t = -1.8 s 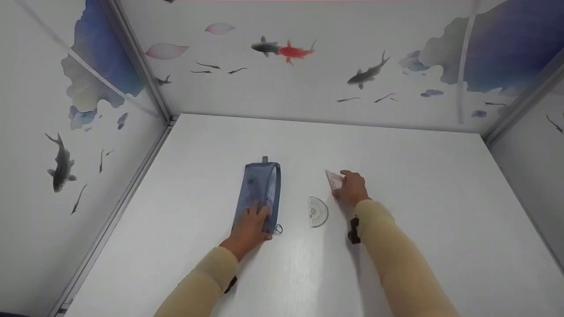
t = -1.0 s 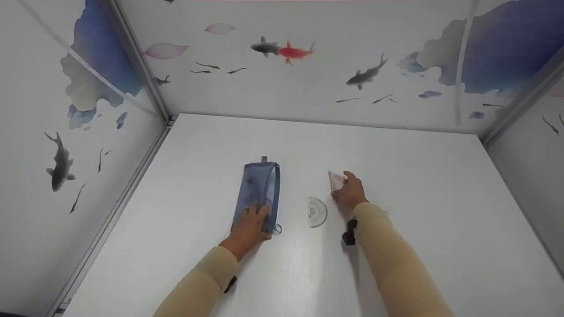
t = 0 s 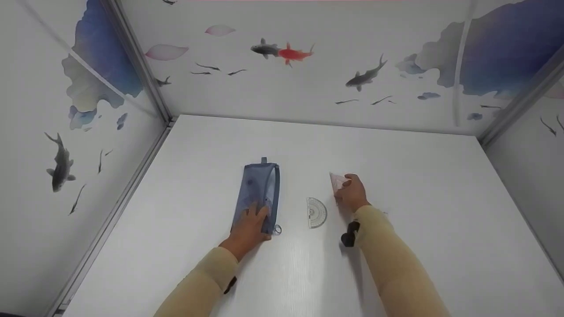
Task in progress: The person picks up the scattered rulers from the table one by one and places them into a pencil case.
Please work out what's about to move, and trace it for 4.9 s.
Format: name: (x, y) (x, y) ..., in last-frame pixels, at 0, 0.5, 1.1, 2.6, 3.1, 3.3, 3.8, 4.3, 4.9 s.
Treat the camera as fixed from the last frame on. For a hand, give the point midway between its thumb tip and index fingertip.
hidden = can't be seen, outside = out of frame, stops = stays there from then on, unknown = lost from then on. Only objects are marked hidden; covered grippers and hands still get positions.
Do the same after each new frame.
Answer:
clear pinkish triangle ruler: (337, 183) (339, 183) (338, 179) (316, 176) (306, 174) (303, 174) (293, 176) (287, 176) (284, 181)
right hand: (346, 185) (347, 183) (345, 180) (322, 175) (312, 173) (309, 173) (301, 176) (293, 176) (292, 182)

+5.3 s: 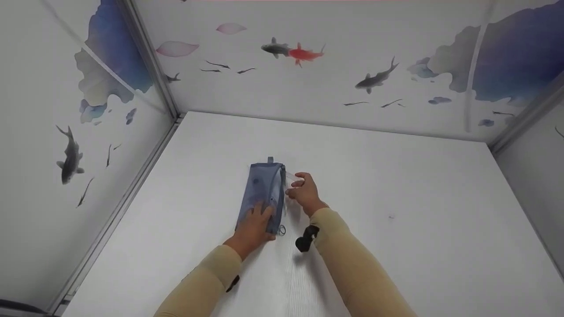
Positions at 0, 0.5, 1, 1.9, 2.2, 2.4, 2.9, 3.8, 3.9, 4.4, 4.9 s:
right hand: (295, 184) (290, 184) (288, 184) (282, 184) (282, 184) (282, 185) (283, 184) (294, 179) (298, 179) (314, 177) (324, 180)

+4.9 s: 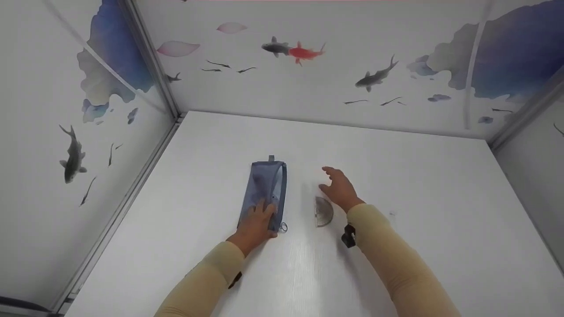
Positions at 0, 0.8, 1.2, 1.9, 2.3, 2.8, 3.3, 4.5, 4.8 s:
clear semicircular protractor: (323, 211) (323, 211) (323, 211) (323, 211) (323, 211) (322, 210) (321, 209) (308, 207) (308, 206)
right hand: (325, 178) (333, 190) (334, 196) (330, 205) (327, 205) (326, 207) (326, 208) (317, 205) (318, 205)

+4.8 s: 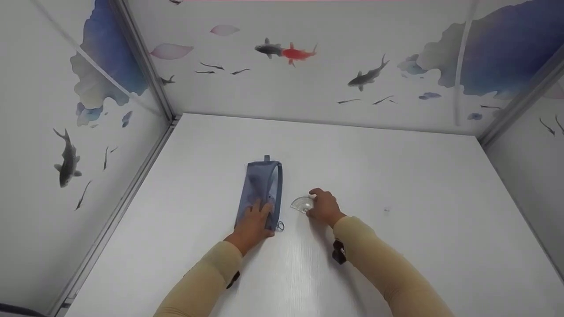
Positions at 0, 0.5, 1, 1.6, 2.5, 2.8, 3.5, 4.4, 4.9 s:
clear semicircular protractor: (304, 205) (305, 205) (305, 204) (305, 198) (303, 188) (299, 186) (287, 185) (277, 187) (274, 188)
right hand: (314, 204) (314, 204) (316, 202) (314, 197) (312, 188) (308, 186) (296, 185) (285, 185) (281, 188)

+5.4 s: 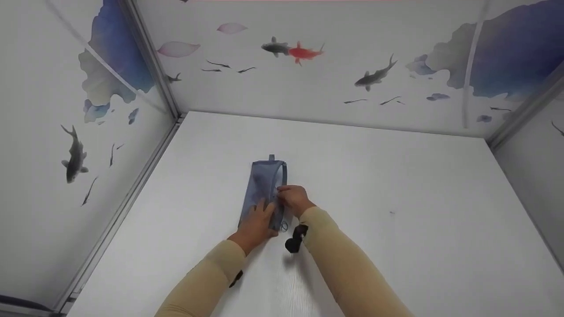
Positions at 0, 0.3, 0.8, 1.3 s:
right hand: (282, 193) (284, 192) (288, 190) (299, 188)

